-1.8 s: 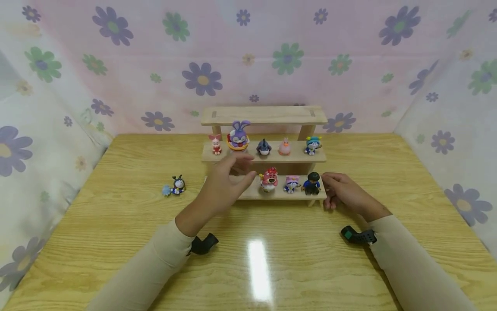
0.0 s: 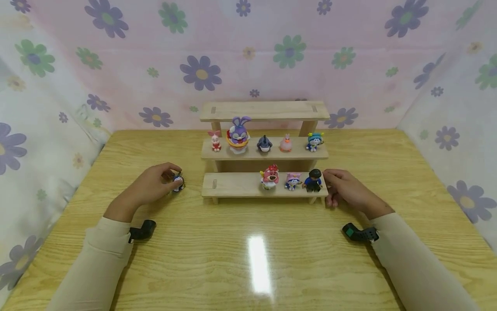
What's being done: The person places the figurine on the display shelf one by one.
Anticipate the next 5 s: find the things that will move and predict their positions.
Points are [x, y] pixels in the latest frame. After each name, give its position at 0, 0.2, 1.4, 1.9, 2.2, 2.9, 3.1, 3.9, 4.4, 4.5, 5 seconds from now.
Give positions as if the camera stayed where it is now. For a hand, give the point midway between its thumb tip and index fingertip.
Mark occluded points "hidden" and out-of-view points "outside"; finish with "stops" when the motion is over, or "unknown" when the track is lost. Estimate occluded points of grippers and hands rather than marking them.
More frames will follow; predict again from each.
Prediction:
figurine with black hat: [179, 182] [179, 182] [195, 171] [213, 172] [228, 174] [241, 180] stops
left hand: [186, 178] [186, 177] [203, 166] [220, 168] [235, 170] [247, 179] [248, 181] [248, 180] [243, 175] [240, 173] [203, 165]

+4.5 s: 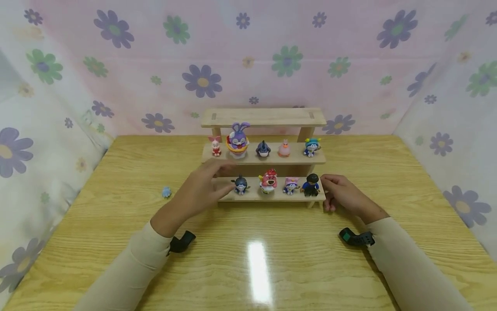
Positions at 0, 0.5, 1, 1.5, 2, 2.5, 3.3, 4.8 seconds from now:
small light blue figurine: [166, 192] [166, 192] [166, 192] [166, 192] [168, 193] [170, 191] [173, 187] [222, 184]
left hand: [239, 176] [204, 169] [174, 169] [175, 188] [174, 196] [175, 194] [178, 190] [226, 187]

